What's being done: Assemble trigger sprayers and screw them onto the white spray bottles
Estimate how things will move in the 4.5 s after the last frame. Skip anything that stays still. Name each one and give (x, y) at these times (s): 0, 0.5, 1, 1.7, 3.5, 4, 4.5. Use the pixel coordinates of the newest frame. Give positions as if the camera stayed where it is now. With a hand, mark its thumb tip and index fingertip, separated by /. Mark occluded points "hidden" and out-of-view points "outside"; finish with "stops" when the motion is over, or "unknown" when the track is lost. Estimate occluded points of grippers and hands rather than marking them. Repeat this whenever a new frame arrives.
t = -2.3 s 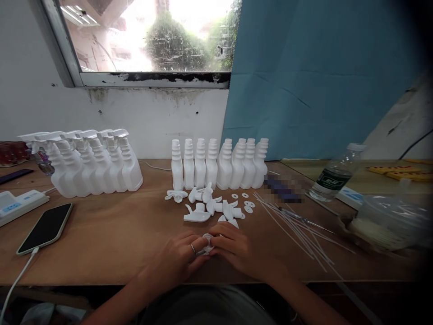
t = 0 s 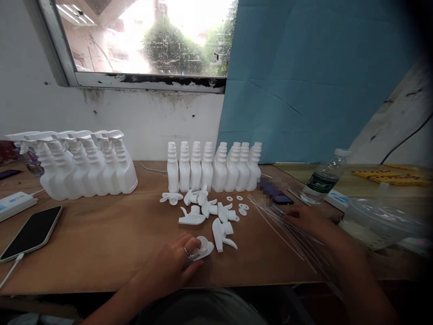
white trigger sprayer: (202, 248) (202, 248) (200, 248) (201, 249) hidden (343, 161) hidden
thin plastic dip tube: hidden (286, 216) (278, 186) (230, 193) hidden (252, 160) hidden
white spray bottle: (173, 171) (173, 171) (173, 171) (173, 171) (171, 171) (164, 162) (183, 175)
left hand: (196, 260)/(194, 257) (195, 261)/(196, 255) (197, 260)/(203, 237) (197, 262)/(204, 239) (175, 148)/(170, 142) (171, 147)/(171, 142) (181, 171)/(192, 162)
right hand: (285, 215)/(289, 221) (284, 211)/(288, 218) (248, 212)/(245, 209) (217, 211)/(214, 210) unknown

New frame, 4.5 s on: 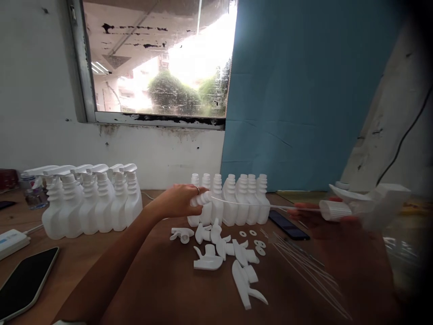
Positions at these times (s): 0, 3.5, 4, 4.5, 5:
white trigger sprayer: hidden (246, 222) (244, 216) (235, 213) (238, 217)
white spray bottle: (196, 209) (243, 282) (237, 289) (229, 283) (230, 284)
left hand: (200, 208)/(209, 198) (233, 244)/(234, 238) (233, 210)/(231, 190) (229, 208)/(229, 206) (228, 214)/(221, 215)

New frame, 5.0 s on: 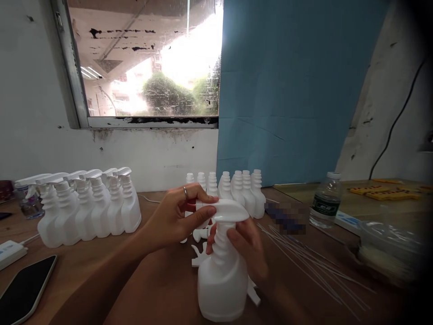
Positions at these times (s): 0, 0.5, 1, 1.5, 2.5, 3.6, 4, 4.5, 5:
white trigger sprayer: (227, 212) (226, 214) (225, 215) (226, 217) (196, 220) (142, 173) stops
white spray bottle: (223, 278) (222, 281) (223, 282) (225, 285) (202, 291) (146, 206) (147, 204) (147, 207) (147, 207)
left hand: (216, 210)/(210, 211) (216, 211)/(211, 212) (217, 212)/(211, 213) (216, 213)/(211, 213) (191, 311)/(187, 264) (149, 208)/(146, 197) (158, 209)/(149, 197) (228, 295)/(230, 265) (229, 313)/(229, 287)
right hand: (222, 225)/(220, 217) (223, 223)/(216, 214) (225, 224)/(218, 217) (218, 229)/(214, 230) (190, 249)/(180, 244) (253, 241)/(249, 224) (253, 251)/(251, 250) (238, 278)/(242, 283) (262, 243)/(258, 247)

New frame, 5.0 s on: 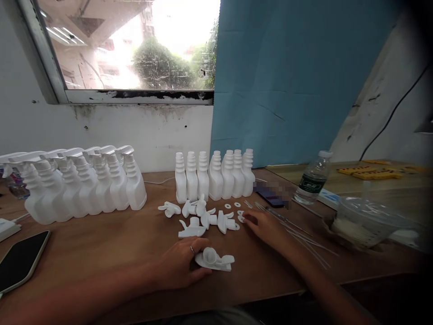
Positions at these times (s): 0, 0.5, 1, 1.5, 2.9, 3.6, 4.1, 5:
white trigger sprayer: (215, 260) (214, 261) (212, 262) (211, 260) (208, 262) (205, 265) (203, 264) (206, 260)
small white ring gasket: (242, 218) (240, 227) (207, 252) (209, 252) hidden hidden hidden hidden
left hand: (208, 273)/(210, 253) (209, 271)/(211, 251) (213, 272)/(211, 252) (212, 271)/(207, 254) (211, 269)/(212, 263) (212, 274)/(211, 253) (212, 277)/(212, 250) (213, 272)/(207, 261)
right hand: (245, 217)/(242, 220) (240, 226)/(232, 216) (216, 257)/(206, 262) (218, 266)/(214, 262) (271, 226)/(278, 233) unknown

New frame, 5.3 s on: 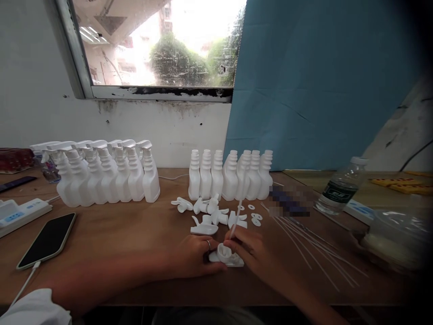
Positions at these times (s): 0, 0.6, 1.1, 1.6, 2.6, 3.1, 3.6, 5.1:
white trigger sprayer: (227, 257) (223, 257) (268, 212) (379, 175) (333, 183) (313, 187) hidden (261, 176)
thin plastic dip tube: (237, 217) (226, 215) (194, 185) (273, 163) (267, 175) (264, 181) hidden hidden
white spray bottle: (194, 177) (194, 177) (194, 177) (194, 178) (182, 159) (205, 181) (241, 234) hidden
left hand: (227, 271)/(220, 260) (225, 267)/(222, 259) (215, 208)/(215, 204) (198, 163)/(193, 154) (202, 163)/(215, 152) (232, 185)/(252, 169) (280, 234)/(288, 193) (259, 176)/(260, 169)
right hand: (227, 240)/(232, 250) (222, 246)/(225, 252) (264, 216)/(266, 208) (349, 179)/(372, 169) unknown

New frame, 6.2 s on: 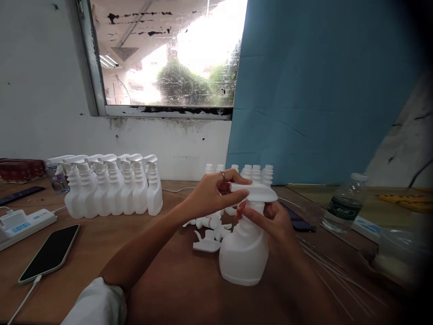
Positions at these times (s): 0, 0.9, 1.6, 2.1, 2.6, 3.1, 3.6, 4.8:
white trigger sprayer: (254, 194) (255, 196) (256, 202) (256, 208) (162, 155) (163, 160) stops
white spray bottle: (244, 249) (248, 254) (248, 260) (245, 260) (170, 189) (165, 192) stops
white trigger sprayer: (190, 223) (190, 223) (190, 223) (190, 223) (190, 223) (190, 223) (190, 223) (222, 266)
small white ring gasket: hidden hidden hidden hidden hidden hidden (260, 231) (226, 260)
left hand: (250, 194)/(249, 189) (250, 194)/(248, 190) (209, 232)/(208, 234) (229, 285)/(229, 249) (170, 195)/(162, 185) (168, 199)/(159, 192) (176, 206)/(171, 205) (220, 282)/(220, 260)
right hand: (247, 209)/(247, 204) (251, 206)/(247, 208) (246, 222)/(229, 206) (249, 226)/(225, 203) (246, 232)/(240, 220) (253, 226)/(249, 225) (263, 230)/(263, 234) (233, 267)/(228, 267)

